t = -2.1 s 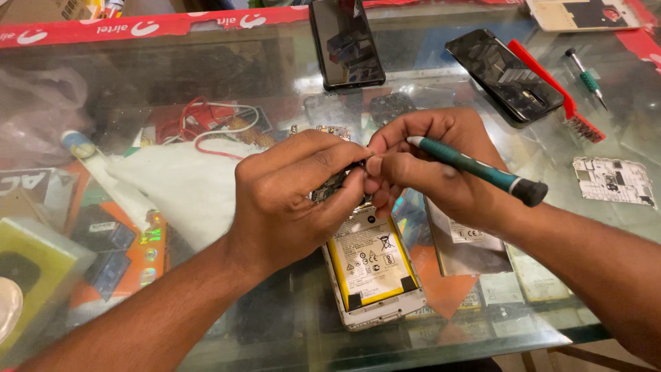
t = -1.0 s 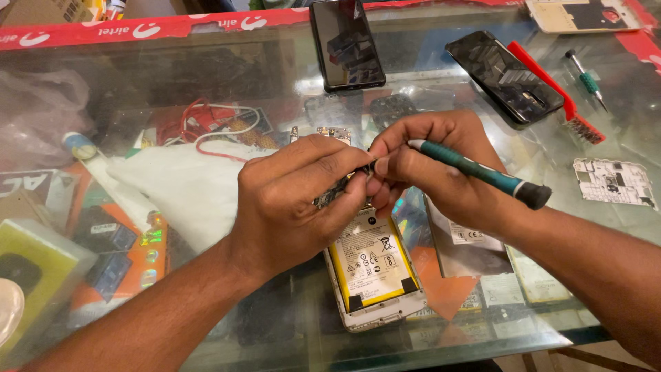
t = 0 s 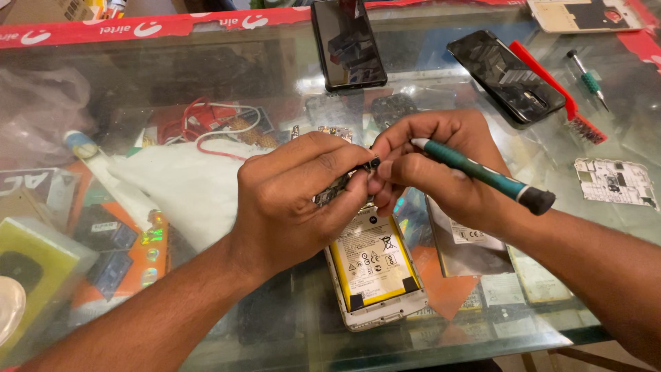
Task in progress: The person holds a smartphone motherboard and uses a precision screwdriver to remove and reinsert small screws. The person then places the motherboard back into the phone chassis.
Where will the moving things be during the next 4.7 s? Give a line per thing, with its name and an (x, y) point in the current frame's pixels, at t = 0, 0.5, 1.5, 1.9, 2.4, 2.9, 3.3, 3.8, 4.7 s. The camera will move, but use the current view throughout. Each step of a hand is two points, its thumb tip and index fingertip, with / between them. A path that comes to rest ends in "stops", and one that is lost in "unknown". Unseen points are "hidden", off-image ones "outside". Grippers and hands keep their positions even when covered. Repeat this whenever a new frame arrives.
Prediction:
black smartphone motherboard: (340, 185) (338, 183) (351, 177) (350, 177) (350, 176) (350, 176) (350, 176) (348, 176) (345, 172)
right hand: (392, 165)/(374, 165) (392, 163)/(374, 161) (388, 172)/(376, 168) (389, 168)/(375, 162) (383, 168)/(373, 165) (384, 171)/(371, 161) (386, 171)/(370, 161) (390, 169)/(371, 160) (385, 154)/(374, 150)

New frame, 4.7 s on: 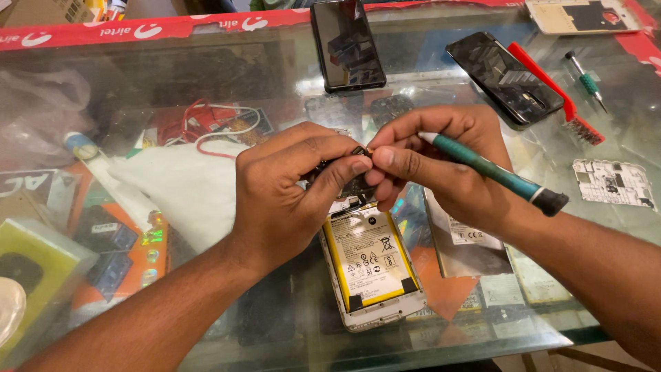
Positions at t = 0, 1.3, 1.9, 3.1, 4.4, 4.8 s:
black smartphone motherboard: (344, 173) (346, 169) (346, 167) (346, 172) (348, 153) (352, 159)
large teal precision screwdriver: (475, 161) (469, 168) (475, 162) (472, 169) (453, 170) (439, 185)
left hand: (361, 161)/(357, 151) (367, 167)/(365, 152) (366, 168)/(363, 144) (355, 157)/(360, 147) (347, 173)/(353, 130) (358, 172)/(360, 139)
right hand: (384, 155)/(373, 151) (388, 158)/(375, 157) (388, 152)/(377, 158) (380, 170)/(372, 150) (383, 158)/(381, 140) (378, 166)/(376, 142)

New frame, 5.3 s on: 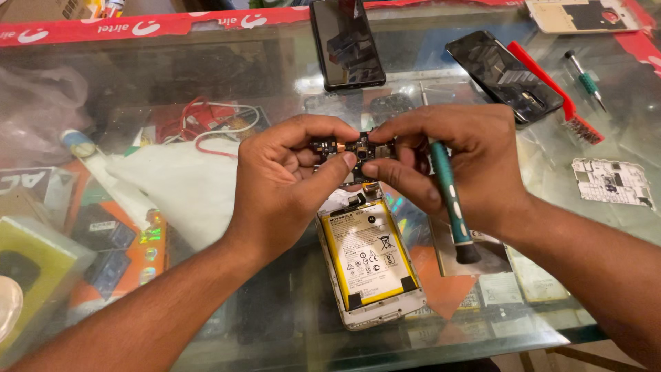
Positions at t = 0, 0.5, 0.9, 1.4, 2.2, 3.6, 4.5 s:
large teal precision screwdriver: (442, 172) (468, 138) (467, 141) (471, 140) (460, 149) stops
left hand: (349, 159)/(355, 136) (351, 159)/(357, 134) (356, 163)/(362, 137) (357, 159)/(363, 139) (360, 170)/(364, 145) (344, 156)/(352, 136) (343, 154)/(346, 138)
right hand: (373, 166)/(375, 138) (384, 150)/(416, 143) (382, 147)/(420, 136) (386, 142)/(423, 129) (378, 160)/(423, 139) (384, 160)/(423, 139) (380, 151)/(420, 138)

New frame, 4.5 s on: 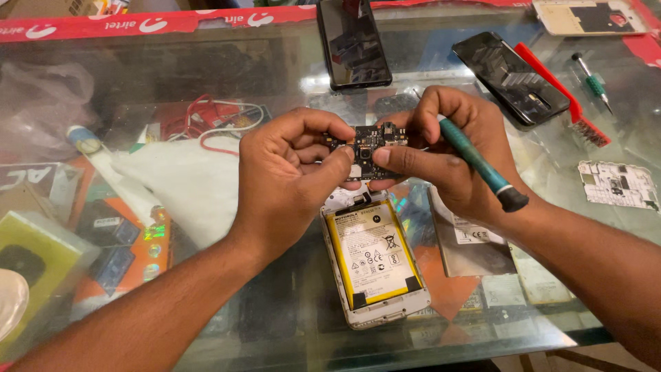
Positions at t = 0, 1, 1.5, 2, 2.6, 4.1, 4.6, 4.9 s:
large teal precision screwdriver: (468, 151) (466, 162) (466, 159) (465, 161) (459, 166) (476, 139) (489, 129) (484, 127)
left hand: (348, 153)/(351, 137) (347, 153)/(311, 127) (347, 152)/(325, 104) (349, 156)/(352, 125) (357, 163)/(361, 138) (357, 158)/(353, 137) (350, 154)/(345, 134) (359, 166)/(351, 128)
right hand: (385, 151)/(425, 138) (385, 161)/(427, 144) (389, 156)/(428, 142) (388, 160)/(427, 143) (385, 160)/(426, 146) (406, 127)/(399, 127) (426, 123)/(422, 108) (422, 118)/(422, 104)

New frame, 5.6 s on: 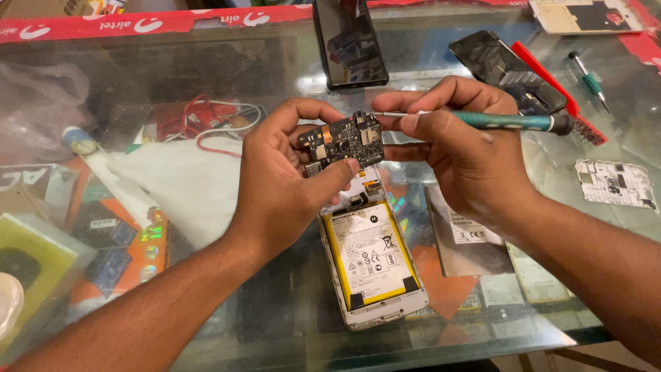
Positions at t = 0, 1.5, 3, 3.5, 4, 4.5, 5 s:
black smartphone motherboard: (345, 147) (350, 144) (353, 144) (353, 144) (353, 146) (358, 153) (361, 158)
large teal precision screwdriver: (473, 120) (469, 145) (470, 142) (496, 139) (474, 155) (459, 155) (459, 161)
left hand: (355, 166)/(343, 124) (355, 157)/(352, 116) (364, 165)/(361, 107) (362, 167)/(359, 112) (365, 175)/(359, 111) (368, 180)/(364, 118) (373, 188)/(369, 122)
right hand: (413, 118)/(418, 112) (383, 138)/(408, 131) (387, 135)/(405, 127) (431, 116)/(415, 105) (406, 149)/(416, 138) (393, 154)/(394, 132) (387, 156)/(394, 143)

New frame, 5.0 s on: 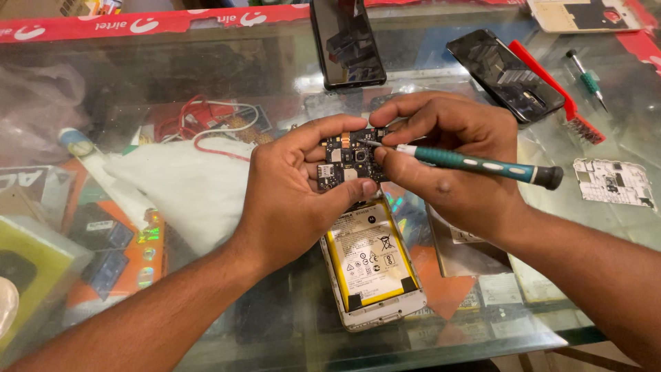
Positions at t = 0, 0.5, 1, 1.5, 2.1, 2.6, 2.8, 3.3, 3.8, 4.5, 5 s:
large teal precision screwdriver: (458, 160) (465, 150) (459, 152) (464, 154) (461, 154) (459, 153) (461, 150) (463, 139) stops
left hand: (371, 188)/(367, 122) (371, 189)/(366, 128) (371, 187)/(368, 128) (371, 187)/(367, 130) (371, 186)/(370, 130) (370, 187)/(368, 135) (372, 189)/(368, 136) (366, 184)/(367, 130) (367, 183)/(367, 126) (363, 183)/(365, 132) (367, 184)/(367, 132)

